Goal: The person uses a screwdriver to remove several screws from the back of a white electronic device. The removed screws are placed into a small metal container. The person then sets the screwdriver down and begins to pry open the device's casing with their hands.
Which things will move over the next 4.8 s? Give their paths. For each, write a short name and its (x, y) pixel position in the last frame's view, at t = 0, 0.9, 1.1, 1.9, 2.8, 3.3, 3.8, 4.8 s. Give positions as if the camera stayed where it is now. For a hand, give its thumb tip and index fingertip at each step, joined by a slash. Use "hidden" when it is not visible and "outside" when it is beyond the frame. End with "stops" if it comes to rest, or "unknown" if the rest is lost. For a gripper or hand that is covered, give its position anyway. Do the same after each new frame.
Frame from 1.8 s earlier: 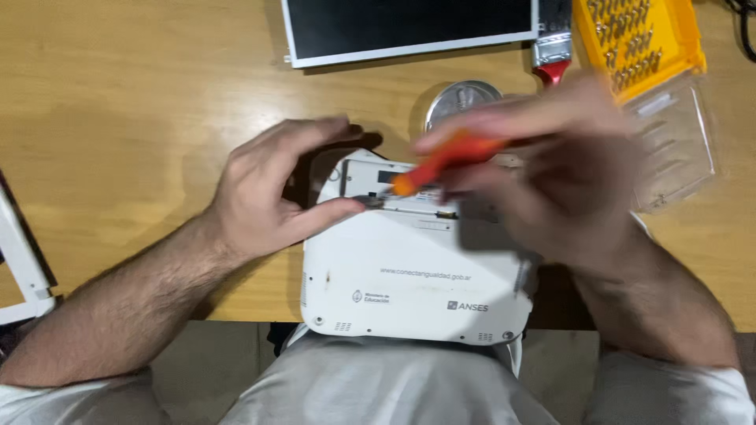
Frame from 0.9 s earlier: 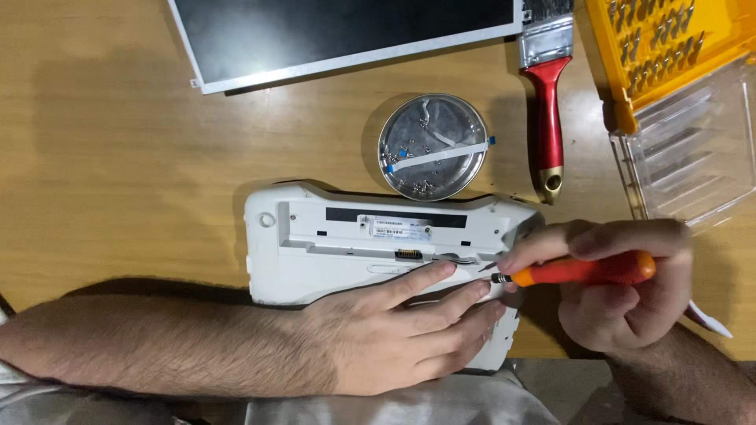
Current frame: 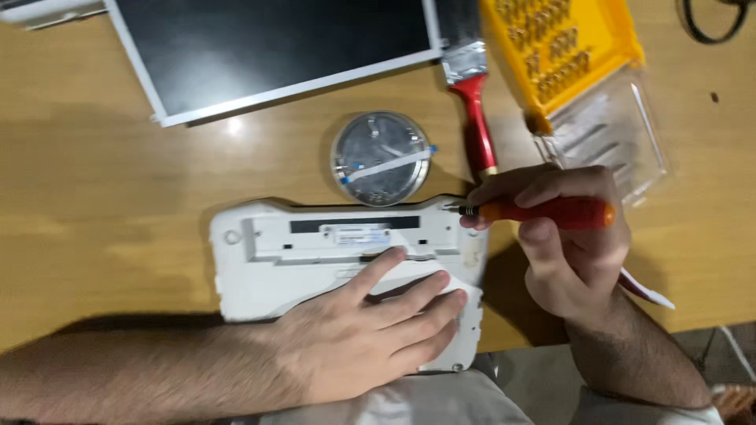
red and orange screwdriver: (537, 213) (476, 163) (467, 163) (455, 171) (464, 202) (457, 202) (455, 206) (451, 205)
left hand: (417, 341)/(450, 323) (409, 364)/(447, 320) (406, 368)/(449, 321) (408, 367)/(448, 318) (415, 347)/(436, 324) (414, 336)/(433, 312) (409, 335)/(433, 312) (406, 333)/(427, 308)
right hand: (532, 223)/(529, 198) (441, 163)/(467, 144) (431, 157)/(456, 144) (422, 167)/(444, 155) (433, 210)/(452, 188) (429, 218)/(463, 179) (423, 220)/(453, 184) (422, 221)/(452, 185)

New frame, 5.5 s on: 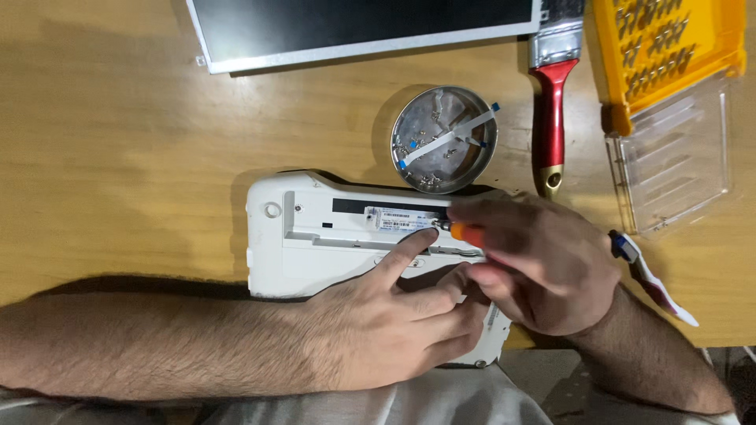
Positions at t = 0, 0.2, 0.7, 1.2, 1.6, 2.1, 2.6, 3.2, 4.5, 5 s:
red and orange screwdriver: (472, 235) (475, 241) (476, 242) (473, 251) (478, 240) (480, 253) (474, 256) (472, 255) (473, 255) (477, 250)
right hand: (473, 274)/(468, 241) (484, 262)/(460, 221) (499, 267)/(487, 260) (471, 284)/(486, 266) (481, 264)/(491, 263) (466, 279)/(514, 263) (476, 286)/(491, 277) (477, 277)/(488, 272) (469, 274)/(504, 277) (461, 262)/(504, 267)

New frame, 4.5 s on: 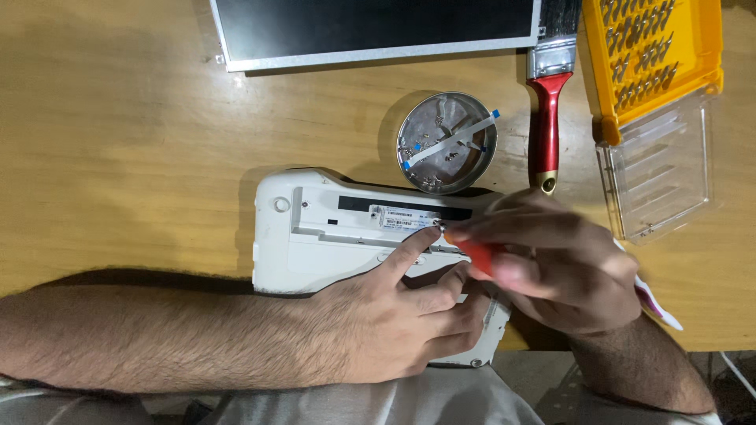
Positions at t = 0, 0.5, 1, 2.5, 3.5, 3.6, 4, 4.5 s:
red and orange screwdriver: (475, 249) (479, 245) (479, 244) (470, 252) (607, 216) (602, 207) (582, 199) (584, 169)
white netbook body: (383, 270) (382, 270) (382, 270) (381, 271) (389, 272) (388, 272) (376, 268) (358, 272)
left hand: (444, 330)/(482, 307) (445, 332)/(479, 311) (443, 328)/(482, 307) (446, 328)/(470, 313) (458, 327)/(474, 309) (456, 332)/(478, 305) (432, 345)/(480, 299) (435, 310)/(460, 305)
right hand: (469, 269)/(504, 267) (462, 258)/(505, 257) (456, 252)/(502, 258) (491, 262)/(469, 228) (592, 224)/(683, 194) (589, 208)/(688, 202) (546, 191)/(666, 188) (565, 167)/(657, 145)

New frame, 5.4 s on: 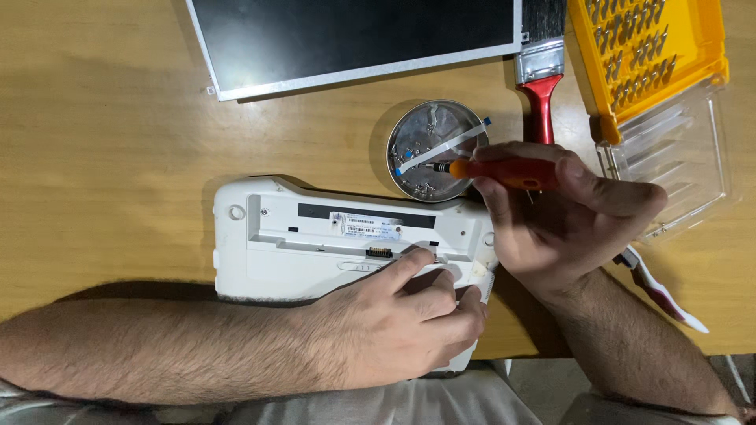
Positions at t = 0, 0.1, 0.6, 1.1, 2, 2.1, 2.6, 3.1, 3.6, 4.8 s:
red and orange screwdriver: (502, 171) (502, 170) (529, 179) (541, 235) (537, 230) (536, 230) (534, 224) (553, 252) (535, 261) (509, 275)
left hand: (474, 331)/(475, 300) (472, 332)/(474, 300) (473, 329)/(472, 300) (464, 316)/(445, 268) (454, 313)/(443, 253) (457, 314)/(445, 253) (458, 313)/(454, 245) (455, 314)/(461, 240) (457, 316)/(456, 241) (458, 316)/(448, 245)
right hand: (477, 178)/(574, 167) (481, 174)/(582, 174) (516, 184)/(626, 172) (519, 231)/(612, 222) (503, 238)/(613, 227) (505, 234)/(615, 222) (506, 225)/(587, 197) (521, 255)/(601, 246) (504, 267)/(581, 266) (540, 319)/(525, 266)

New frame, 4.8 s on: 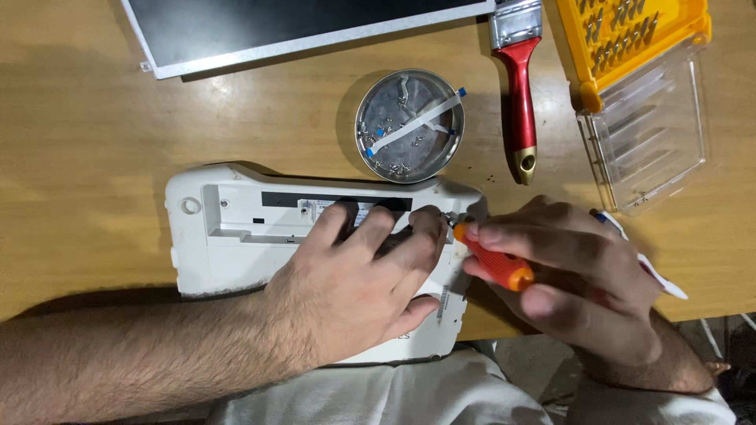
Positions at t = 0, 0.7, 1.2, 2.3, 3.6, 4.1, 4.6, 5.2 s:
red and orange screwdriver: (491, 255) (498, 239) (491, 246) (485, 244) (492, 251) stops
right hand: (525, 299)/(507, 244) (483, 279)/(526, 255) (490, 273)/(522, 270) (467, 248)/(512, 269) (461, 266)/(523, 285) (458, 263)/(521, 271) (485, 263)/(518, 257) (481, 259)/(523, 268)

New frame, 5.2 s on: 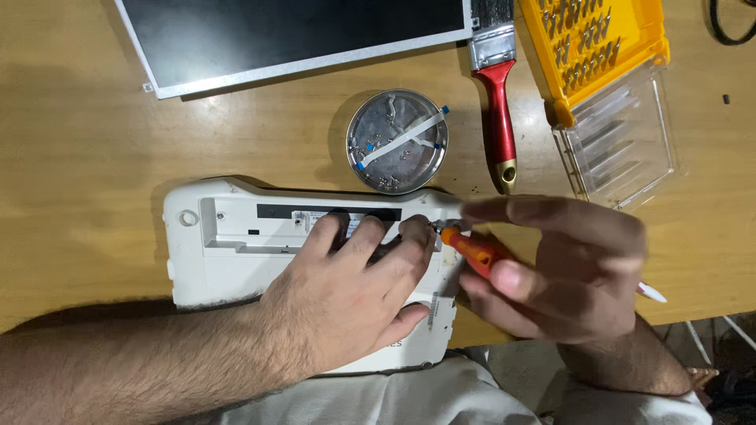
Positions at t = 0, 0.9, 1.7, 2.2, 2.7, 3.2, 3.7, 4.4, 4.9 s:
red and orange screwdriver: (472, 250) (478, 245) (473, 259) (478, 250) (479, 260) (604, 264) (514, 189) (485, 169) (511, 182)
white netbook body: (314, 277) (315, 278) (312, 278) (312, 278) (324, 301) (324, 288) (316, 284) (316, 277) (319, 293)
left hand: (429, 308)/(419, 234) (428, 311)/(418, 237) (426, 310)/(418, 234) (428, 308)/(419, 232) (435, 296)/(428, 280) (402, 396)/(475, 326) (387, 388)/(451, 321) (400, 381)/(452, 318) (386, 201)/(365, 177)
right hand: (465, 264)/(501, 271) (466, 266)/(505, 252) (455, 264)/(497, 268) (460, 264)/(499, 254) (466, 269)/(470, 270) (611, 271)/(705, 261) (514, 190)/(592, 184) (474, 178)/(548, 181) (493, 184)/(590, 179)

